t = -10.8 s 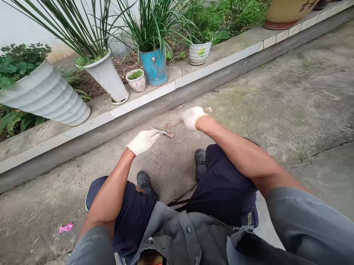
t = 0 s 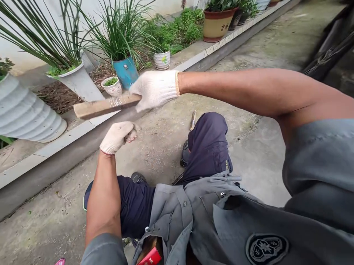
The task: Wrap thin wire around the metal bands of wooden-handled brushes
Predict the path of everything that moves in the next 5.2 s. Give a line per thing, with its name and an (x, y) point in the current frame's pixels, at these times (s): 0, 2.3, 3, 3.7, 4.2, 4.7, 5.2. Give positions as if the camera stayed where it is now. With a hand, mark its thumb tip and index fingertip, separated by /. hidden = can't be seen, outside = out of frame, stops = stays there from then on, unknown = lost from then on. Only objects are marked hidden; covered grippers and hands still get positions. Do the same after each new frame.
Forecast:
large wooden stick with wire winding: (111, 105) (126, 116) (141, 129) (165, 134) (158, 121) (115, 76) (155, 146)
thin metal wire: (127, 116) (134, 120) (144, 126) (153, 133) (146, 126) (115, 115) (146, 131)
left hand: (135, 124)/(139, 131) (143, 123)/(145, 129) (144, 119)/(144, 126) (146, 132)/(139, 139) (136, 135)/(136, 138) (111, 132)/(114, 135) (126, 118)/(127, 123)
right hand: (138, 109)/(141, 101) (142, 112)/(144, 108) (155, 124)/(156, 123) (170, 125)/(171, 125) (162, 113)/(166, 110) (140, 87)/(142, 84) (158, 131)/(160, 128)

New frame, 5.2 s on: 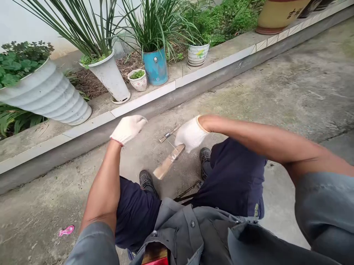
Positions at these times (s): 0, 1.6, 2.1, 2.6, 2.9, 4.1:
large wooden stick with wire winding: (171, 159) (173, 116) (165, 107) (164, 130) (170, 115) hidden
thin metal wire: (164, 138) (170, 123) (167, 121) (167, 130) (169, 123) (176, 132)
left hand: (146, 121)/(146, 125) (167, 133)/(167, 139) (170, 132)/(170, 138) (165, 132)/(162, 137) (167, 131)/(165, 138) (170, 135)/(170, 139)
right hand: (178, 144)/(180, 140) (186, 120)/(185, 117) (176, 117)/(179, 116) (175, 131)/(179, 128) (180, 119)/(183, 116) unknown

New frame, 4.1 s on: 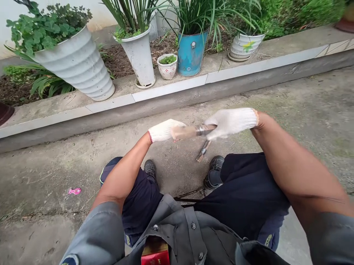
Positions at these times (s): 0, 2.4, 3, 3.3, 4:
large wooden stick with wire winding: hidden (177, 120) (185, 147) (192, 110) (196, 125)
thin metal wire: (199, 131) (184, 125) (186, 138) (193, 126) (192, 131)
left hand: (191, 132)/(189, 137) (184, 133)/(178, 140) (184, 130)/(179, 135) (193, 139)/(191, 145) (187, 136)/(186, 140)

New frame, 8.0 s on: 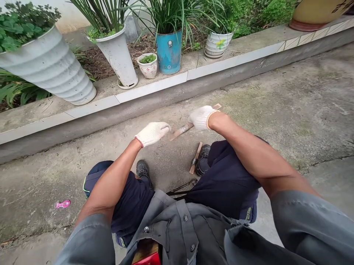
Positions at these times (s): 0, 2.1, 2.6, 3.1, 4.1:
large wooden stick with wire winding: (184, 129) hidden (177, 85) (190, 214) (181, 105)
thin metal wire: (176, 130) (191, 143) (196, 128) (184, 167) (197, 139)
left hand: (169, 129)/(170, 134) (180, 159)/(184, 158) (199, 169)/(202, 171) (176, 149)/(177, 152) (199, 181)/(203, 179)

